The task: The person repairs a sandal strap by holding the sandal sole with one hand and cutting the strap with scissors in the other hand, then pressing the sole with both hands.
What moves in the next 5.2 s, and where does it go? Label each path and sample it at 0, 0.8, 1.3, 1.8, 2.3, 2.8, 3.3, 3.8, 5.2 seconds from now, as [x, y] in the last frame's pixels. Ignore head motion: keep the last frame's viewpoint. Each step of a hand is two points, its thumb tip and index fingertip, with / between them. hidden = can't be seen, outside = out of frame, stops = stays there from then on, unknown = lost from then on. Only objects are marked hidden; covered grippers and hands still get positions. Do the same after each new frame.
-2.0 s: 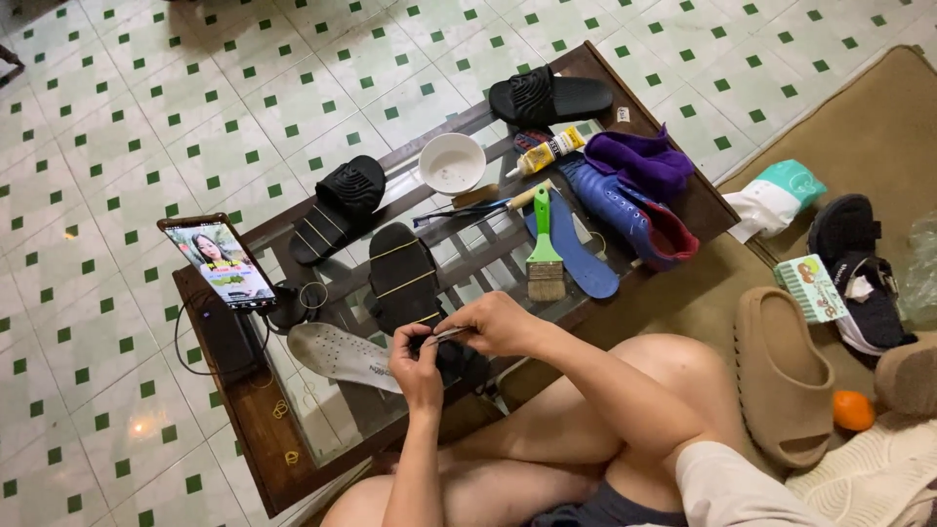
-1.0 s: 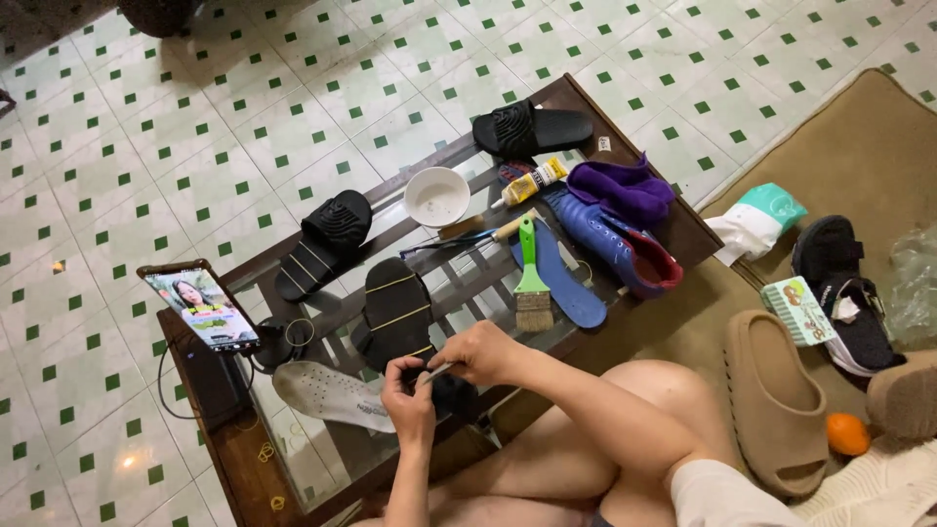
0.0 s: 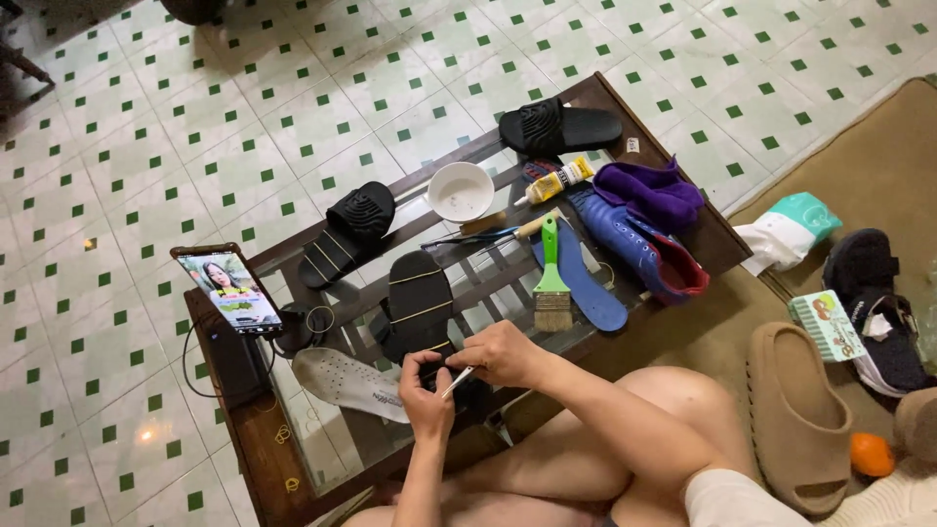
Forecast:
small metal thread scissors: [458, 381] [455, 377] [456, 376] [461, 374] [462, 377] [460, 378] [456, 377] [472, 334] [468, 332]
right hand: [472, 365]/[454, 363] [458, 360]/[448, 358] [462, 359]/[452, 362] [470, 363]/[456, 364] [478, 367]/[451, 368] [466, 365]/[455, 364] [462, 358]/[448, 357] [461, 340]/[460, 325] [458, 349]/[467, 354]

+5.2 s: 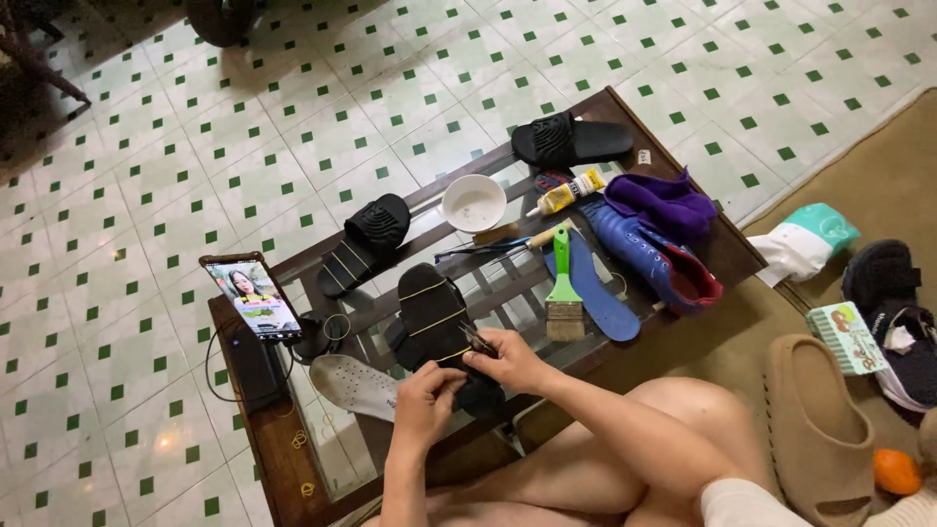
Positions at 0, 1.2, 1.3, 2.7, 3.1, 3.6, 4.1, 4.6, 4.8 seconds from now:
left hand: [455, 384]/[461, 377] [465, 374]/[464, 370] [467, 372]/[463, 372] [464, 365]/[443, 340] [463, 375]/[458, 355] [463, 374]/[459, 358] [462, 367]/[455, 348] [464, 367]/[449, 343] [461, 367]/[447, 344]

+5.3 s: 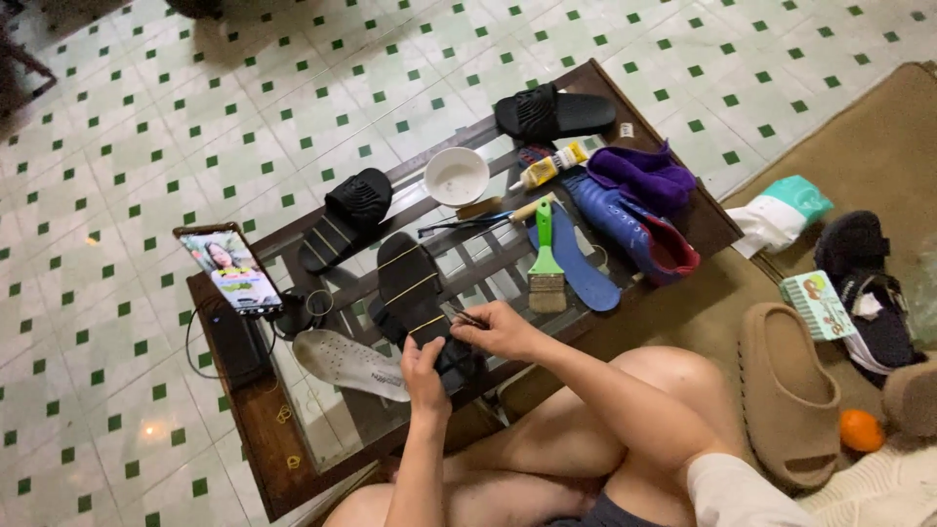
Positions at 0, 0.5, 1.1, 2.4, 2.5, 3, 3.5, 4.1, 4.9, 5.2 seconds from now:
black sandal with yellow rubber bands around its sole: [420, 305] [408, 305] [404, 314] [412, 313] stops
small metal thread scissors: [470, 319] [469, 316] [460, 332] [452, 343] [452, 338] [462, 322] [453, 345] [448, 354] [458, 364] [467, 354]
left hand: [436, 339]/[424, 321] [430, 321]/[395, 326] [431, 354]/[399, 329] [436, 358]/[426, 328] [436, 359]/[426, 329] [447, 354]/[428, 327] [448, 358]/[430, 329] [439, 359]/[428, 327] stops
right hand: [456, 329]/[455, 338] [452, 328]/[454, 326] [448, 338]/[450, 348] [454, 364]/[454, 362] [454, 361]/[454, 361] [451, 342]/[454, 348] [452, 368]/[460, 371] [458, 375]/[461, 377] [463, 382]/[462, 384] [468, 371]/[463, 372]

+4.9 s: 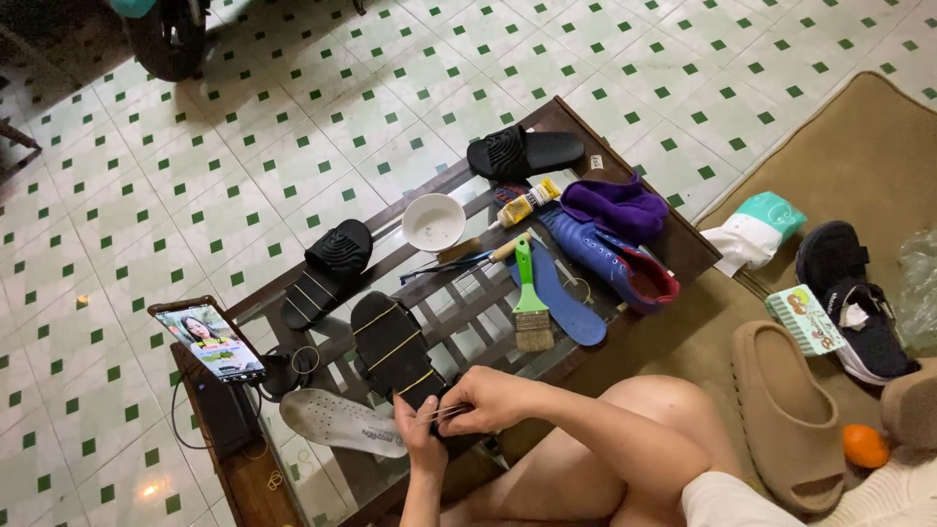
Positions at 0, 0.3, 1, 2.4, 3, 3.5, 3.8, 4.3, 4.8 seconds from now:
right hand: [452, 431]/[451, 433] [456, 419]/[451, 420] [446, 400]/[444, 402] [477, 341]/[459, 360] [515, 324]/[494, 336] [553, 357]/[538, 313] [482, 349]/[467, 349] [472, 362]/[471, 370] [465, 383]/[468, 399]

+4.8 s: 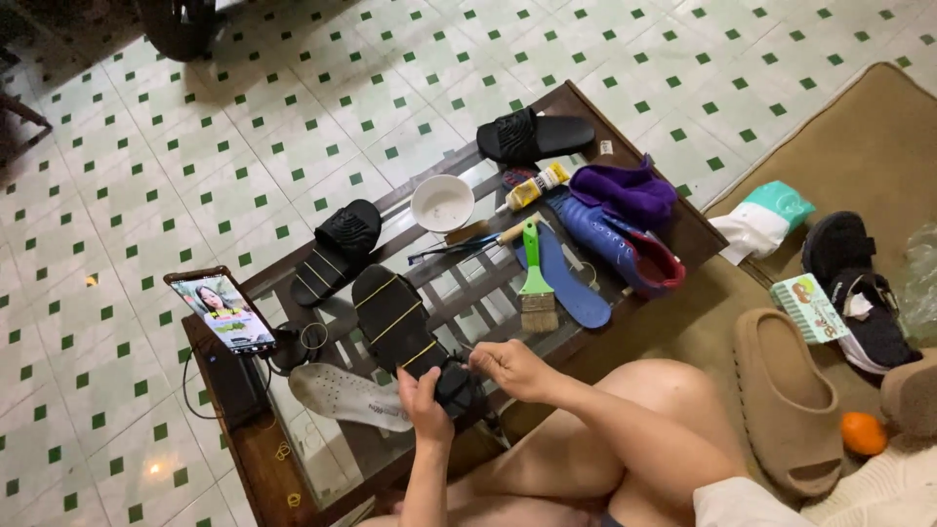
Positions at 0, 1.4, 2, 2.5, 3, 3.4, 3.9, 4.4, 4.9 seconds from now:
small metal thread scissors: hidden hidden hidden [492, 143] [490, 123] [485, 118] hidden hidden hidden
left hand: [433, 373]/[421, 344] [436, 374]/[427, 350] [438, 373]/[424, 344] [435, 372]/[423, 343] [435, 371]/[421, 340] [435, 372]/[423, 346] [435, 365]/[412, 335] [430, 366]/[403, 337] [435, 375]/[425, 348]
right hand: [473, 356]/[475, 373] [465, 347]/[466, 362] [486, 316]/[474, 326] [480, 95]/[467, 70] [474, 69]/[473, 90] [471, 65]/[468, 91] [454, 265]/[447, 282] [483, 346]/[472, 356] [470, 346]/[462, 357]

